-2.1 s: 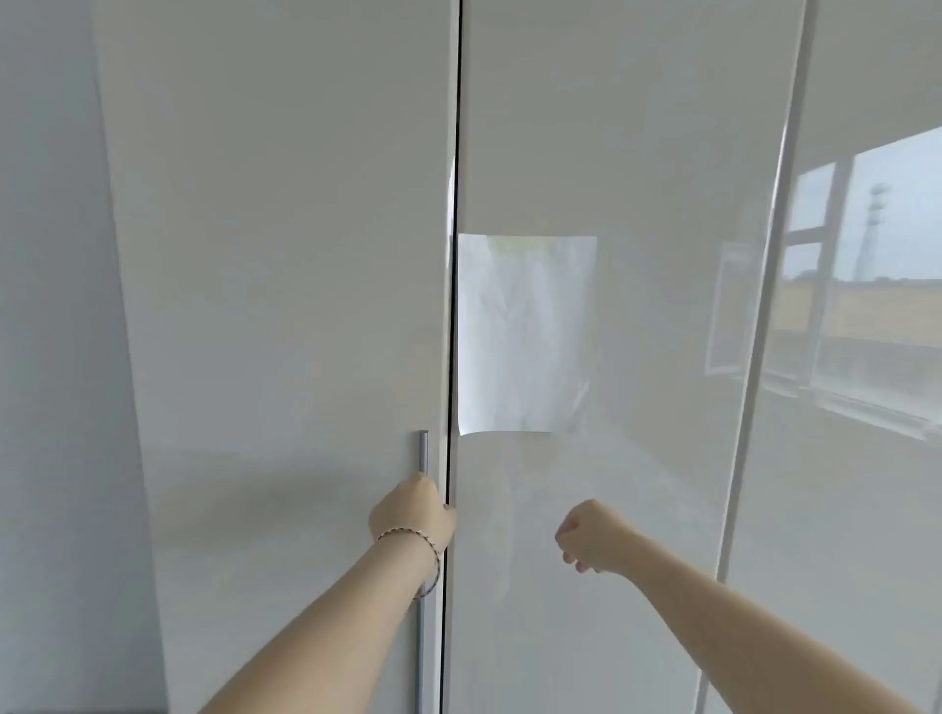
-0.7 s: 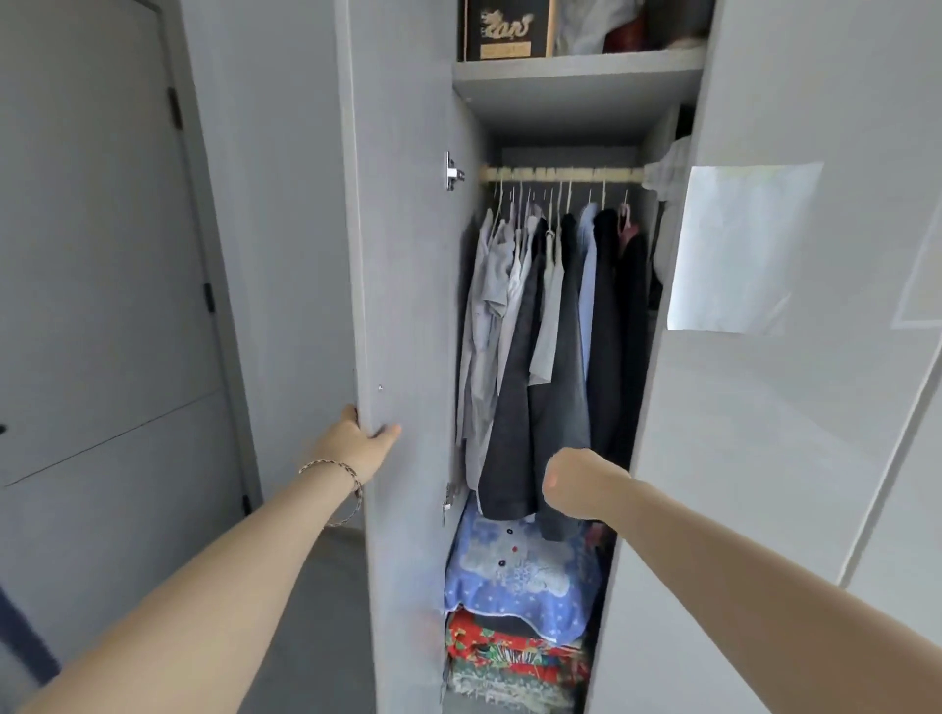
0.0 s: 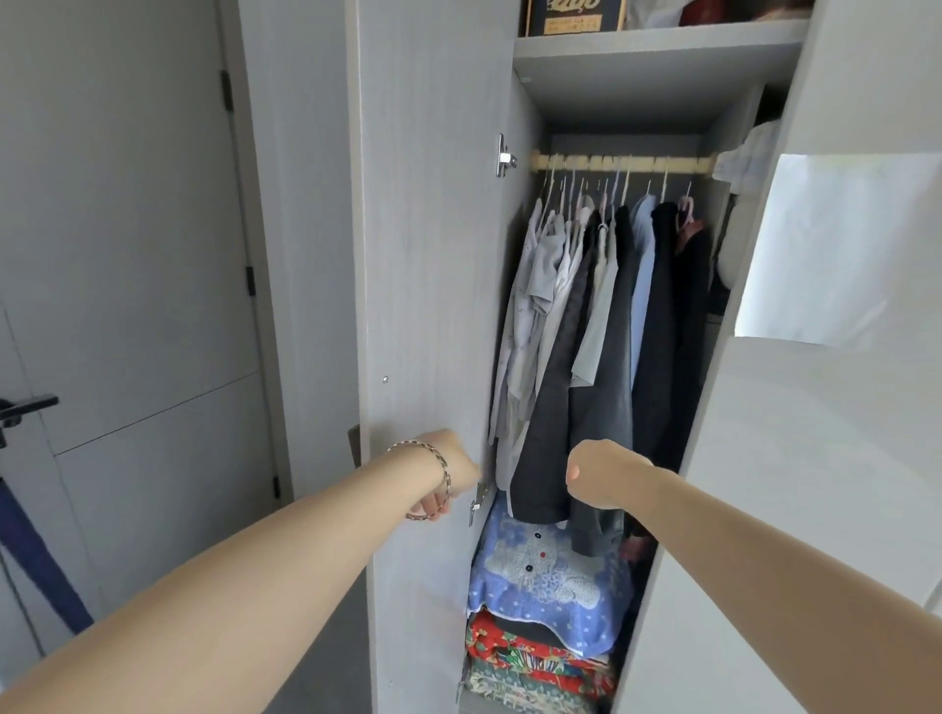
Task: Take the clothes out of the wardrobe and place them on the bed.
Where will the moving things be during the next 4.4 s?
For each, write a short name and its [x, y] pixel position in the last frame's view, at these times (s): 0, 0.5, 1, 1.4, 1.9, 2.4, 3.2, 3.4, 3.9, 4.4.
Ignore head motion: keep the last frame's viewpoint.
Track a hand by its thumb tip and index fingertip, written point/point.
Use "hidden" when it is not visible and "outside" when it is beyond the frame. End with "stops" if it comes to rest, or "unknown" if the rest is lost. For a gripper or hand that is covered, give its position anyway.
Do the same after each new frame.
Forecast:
grey speckled top on wire hanger: [515, 317] [515, 317] [515, 317] [512, 316] [533, 285] [583, 331] outside hidden hidden hidden
left hand: [461, 472]/[453, 491] [553, 338]/[545, 349] [526, 264]/[519, 273] [523, 257]/[509, 267] [521, 264]/[514, 270] [546, 288]/[539, 296] outside outside unknown
right hand: [590, 474]/[594, 488] [665, 363]/[658, 372] [573, 222]/[570, 229] [524, 215]/[531, 212] [558, 188]/[553, 191] [640, 249]/[622, 244] unknown

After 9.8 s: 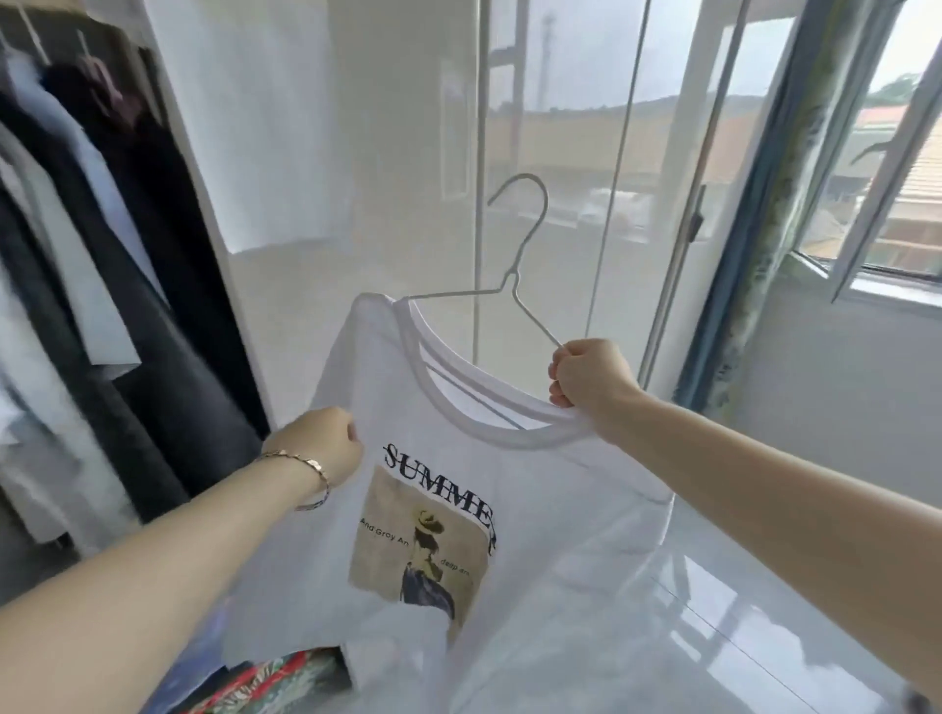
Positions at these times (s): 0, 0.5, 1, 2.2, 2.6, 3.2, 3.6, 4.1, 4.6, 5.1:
white SUMMER T-shirt on white hanger: [442, 545] outside hidden hidden hidden hidden hidden hidden hidden hidden
left hand: [336, 429]/[346, 438] [684, 557]/[689, 570] outside unknown
right hand: [562, 371]/[546, 370] outside unknown

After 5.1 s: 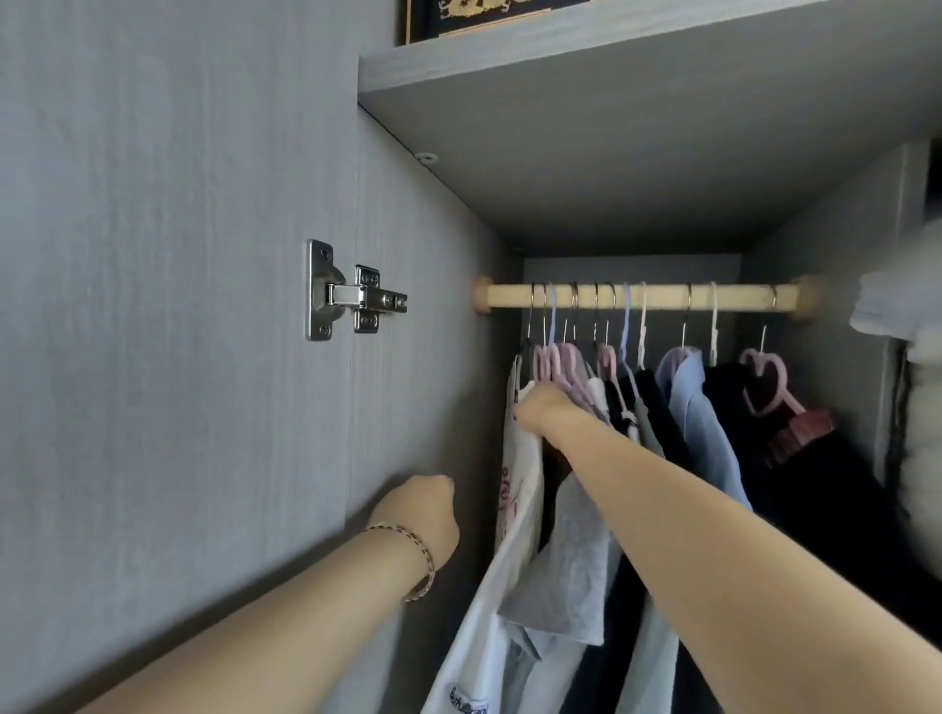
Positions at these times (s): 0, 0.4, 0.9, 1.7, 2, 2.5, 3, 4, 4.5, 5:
cream T-shirt with red script on wire hanger: [497, 567] [506, 568] [529, 695] hidden hidden hidden hidden hidden hidden hidden
left hand: [425, 511]/[439, 510] [418, 509]/[434, 504] [419, 545]/[435, 545] unknown
right hand: [522, 404]/[525, 401] [525, 376]/[534, 372] [556, 432]/[552, 407] unknown

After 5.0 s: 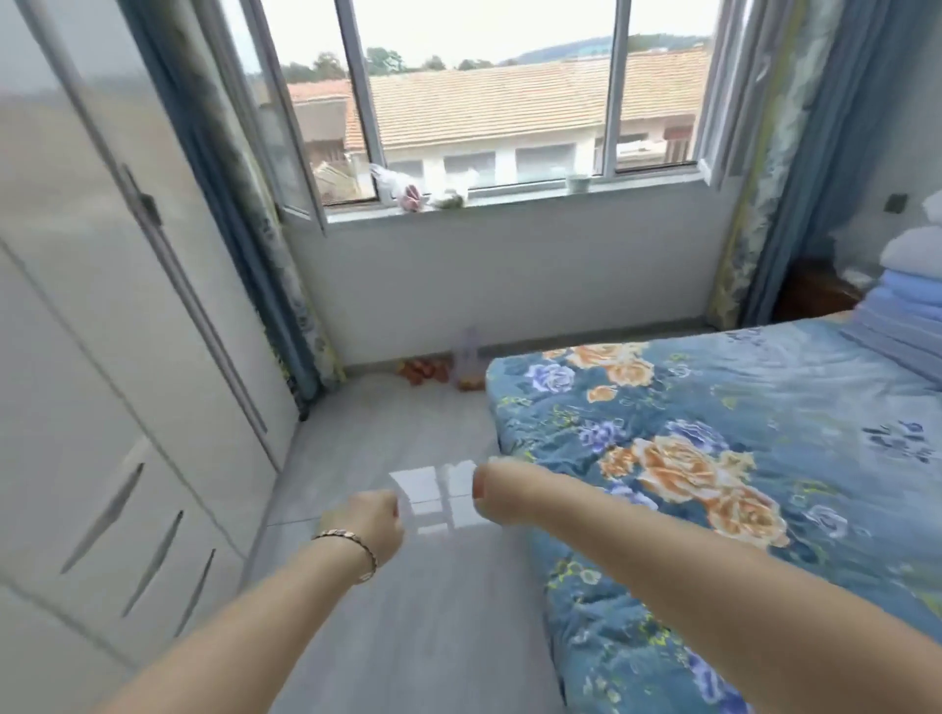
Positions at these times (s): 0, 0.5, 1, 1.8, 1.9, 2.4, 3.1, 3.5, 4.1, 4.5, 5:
grey T-shirt on pink bow hanger: hidden hidden hidden hidden hidden hidden outside [228, 593] outside outside outside
left hand: [383, 511]/[389, 520] outside unknown
right hand: [476, 495]/[478, 495] outside unknown

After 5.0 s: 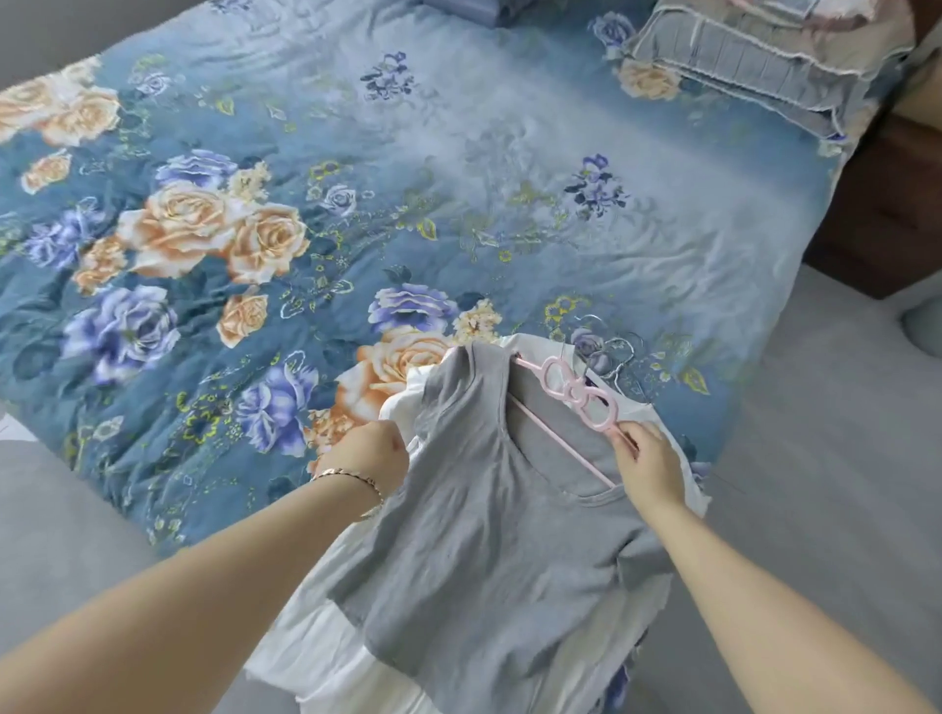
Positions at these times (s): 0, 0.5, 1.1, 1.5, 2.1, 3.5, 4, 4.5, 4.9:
grey T-shirt on pink bow hanger: [493, 552] [488, 522] hidden hidden hidden hidden hidden hidden hidden
left hand: [385, 440]/[394, 453] [335, 421]/[343, 438] unknown
right hand: [612, 435]/[611, 446] [573, 404]/[570, 390] unknown

